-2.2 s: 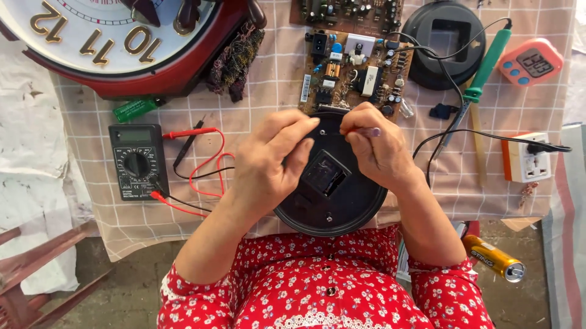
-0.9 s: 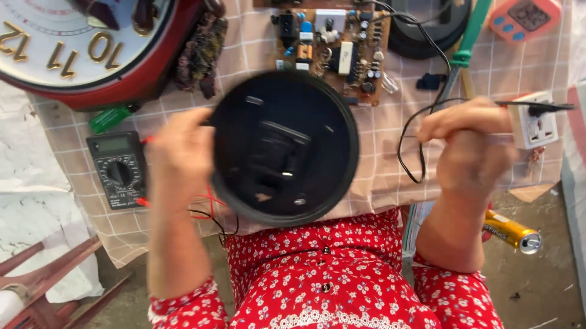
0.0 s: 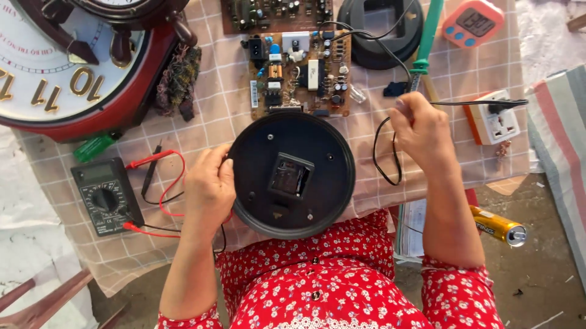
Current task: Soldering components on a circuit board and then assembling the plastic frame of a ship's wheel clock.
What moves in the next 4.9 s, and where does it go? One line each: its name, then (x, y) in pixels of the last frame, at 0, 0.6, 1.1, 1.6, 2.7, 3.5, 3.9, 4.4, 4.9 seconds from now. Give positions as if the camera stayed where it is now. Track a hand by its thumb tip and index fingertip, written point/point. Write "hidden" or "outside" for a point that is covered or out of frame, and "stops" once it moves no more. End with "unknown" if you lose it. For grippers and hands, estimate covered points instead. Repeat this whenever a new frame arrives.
small red and purple screwdriver: (401, 107) (296, 132) (267, 123) hidden (255, 129) (265, 126) (267, 124) (274, 126) (270, 123)
left hand: (227, 158)/(233, 145) (242, 143)/(243, 124) (261, 128)/(266, 110) (261, 127)/(271, 116) (274, 133)/(275, 123) (270, 127)/(278, 120) (270, 127)/(283, 111) (278, 128)/(287, 114) (277, 120)/(286, 107)
right hand: (391, 113)/(397, 108) (293, 132)/(286, 132) (262, 133)/(270, 129) (262, 139)/(253, 125) (325, 173)/(317, 172) (347, 176)/(329, 166) (346, 174)/(330, 165) (345, 172)/(330, 164) (341, 170)/(328, 164)

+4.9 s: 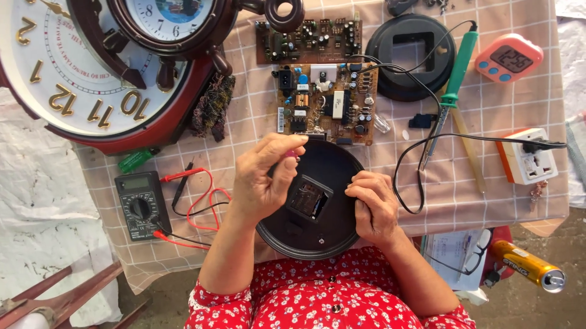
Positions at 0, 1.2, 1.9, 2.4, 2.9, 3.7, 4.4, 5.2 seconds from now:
round black plastic clock back cover: (311, 199) (311, 197) (311, 198) (311, 199) (312, 200) (310, 197) (311, 197) (285, 210)
small red and purple screwdriver: (291, 156) (290, 162) (295, 160) (298, 164) (299, 165) (281, 149) (291, 162) (278, 160)
left hand: (298, 155)/(307, 143) (309, 164)/(296, 160) (315, 163)/(301, 157) (299, 164)/(300, 157) (294, 164)/(295, 165) (291, 151)/(298, 144) (311, 163)/(305, 159) (283, 158)/(291, 150)
right hand: (359, 200)/(346, 192) (356, 196)/(346, 191) (354, 194)/(345, 192) (353, 194)/(344, 193) (353, 194)/(345, 193) (351, 191)/(343, 190) (351, 190)/(343, 190) (272, 155)/(265, 148)

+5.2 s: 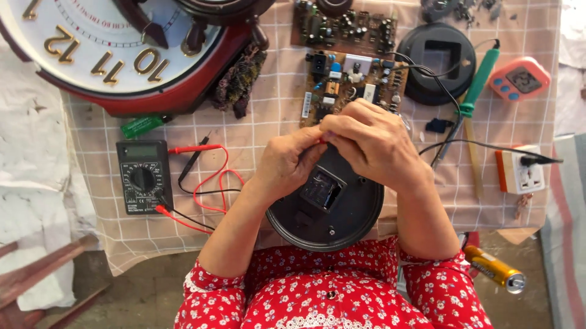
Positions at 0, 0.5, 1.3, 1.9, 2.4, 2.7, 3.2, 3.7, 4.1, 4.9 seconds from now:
round black plastic clock back cover: (324, 191) (318, 189) (305, 192) (305, 193) (305, 193) (302, 194) (301, 195) (301, 195) (302, 194) (309, 185)
small red and purple screwdriver: (325, 139) (324, 147) (311, 148) (319, 147) (316, 146) (313, 151) (314, 153) (313, 152) (314, 155) (363, 211)
left hand: (325, 139)/(334, 132) (326, 145)/(335, 139) (324, 148)/(322, 149) (327, 152)/(324, 149) (328, 155)/(319, 149) (323, 155)/(321, 151) (328, 161)/(320, 156) (329, 161)/(318, 154) (327, 161)/(317, 155) (326, 197)/(328, 173)
right hand: (328, 132)/(320, 124) (325, 148)/(321, 146) (315, 145)/(310, 142) (313, 151)/(316, 140) (312, 151)/(315, 140) (312, 160)/(313, 147) (310, 164)/(314, 146) (307, 159)/(311, 147) (311, 161)/(316, 150) (378, 202)/(381, 215)

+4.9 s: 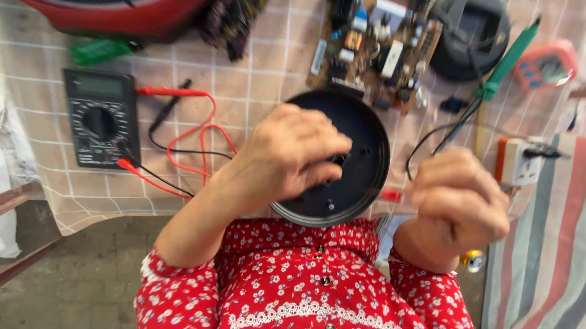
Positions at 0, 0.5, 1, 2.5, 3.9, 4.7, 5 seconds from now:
round black plastic clock back cover: (324, 157) (323, 157) (319, 159) (333, 125) (338, 127) (347, 131) (349, 132)
small red and purple screwdriver: (392, 196) (373, 222) (396, 218) (367, 194) hidden hidden hidden
left hand: (344, 174)/(348, 146) (335, 205)/(352, 181) (319, 185)/(341, 158) (365, 182)/(374, 165) (376, 220)/(389, 213) (400, 221)/(400, 218) (397, 213)/(400, 208)
right hand: (415, 187)/(411, 202) (390, 224)/(382, 227) (421, 229)/(413, 222) (375, 200)/(370, 201) (370, 208)/(358, 196) (379, 201)/(369, 190) (382, 203)/(371, 193)

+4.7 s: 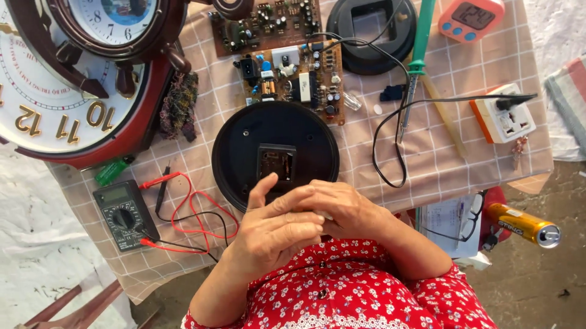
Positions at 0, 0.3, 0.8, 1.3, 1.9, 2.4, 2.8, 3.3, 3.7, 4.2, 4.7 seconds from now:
round black plastic clock back cover: (276, 163) (281, 164) (280, 167) (280, 167) (280, 166) (277, 165) (271, 168) (260, 176) (254, 196) stops
small red and purple screwdriver: hidden hidden hidden hidden (313, 224) (327, 197) (341, 177) (346, 167) (351, 168) (352, 165) (355, 172)
dark ship's wheel clock with anchor: (112, 9) (112, 9) (112, 9) (112, 9) (112, 9) (112, 9) (112, 9) (112, 9) outside outside (82, 7)
left hand: (317, 232)/(318, 229) (306, 227)/(315, 220) (317, 236)/(325, 216) (317, 230)/(327, 208) (328, 231)/(313, 218) (305, 201)/(303, 194) (309, 197)/(304, 202) (311, 203)/(293, 197) (129, 78)/(80, 48) (173, 36)/outside (141, 63)/(115, 13)
right hand: (305, 218)/(298, 210) (306, 219)/(302, 211) (309, 220)/(300, 206) (313, 211)/(305, 206) (310, 219)/(309, 209) (323, 196)/(310, 190) (336, 178)/(328, 176) (344, 172)/(337, 166) (351, 169)/(342, 164) (352, 170)/(344, 164) (353, 177)/(344, 171)

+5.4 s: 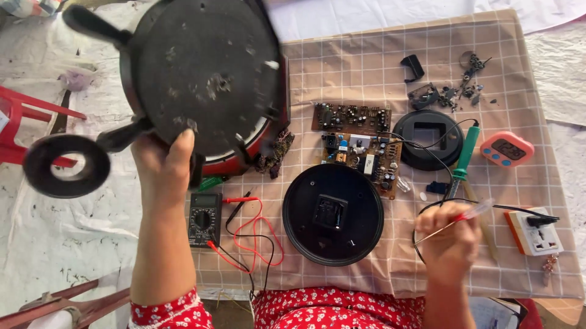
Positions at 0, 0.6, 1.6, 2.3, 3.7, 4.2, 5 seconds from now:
small red and purple screwdriver: (460, 218) (432, 196) (351, 203) (327, 251) hidden hidden (314, 263)
dark ship's wheel clock with anchor: (203, 78) (320, 206) (309, 203) (305, 200) (301, 208) (307, 210) (312, 205)
left hand: (191, 131)/(187, 115) (289, 225)/(290, 217) (283, 219)/(286, 208) (282, 209)/(282, 208) (296, 268)/(300, 249) (309, 274)/(295, 260) (317, 274)/(316, 247)
right hand: (450, 219)/(446, 218) (423, 200)/(414, 186) (351, 204)/(350, 200) (314, 250)/(311, 247) (307, 264)/(300, 259) (304, 268)/(299, 257) (312, 259)/(312, 252)

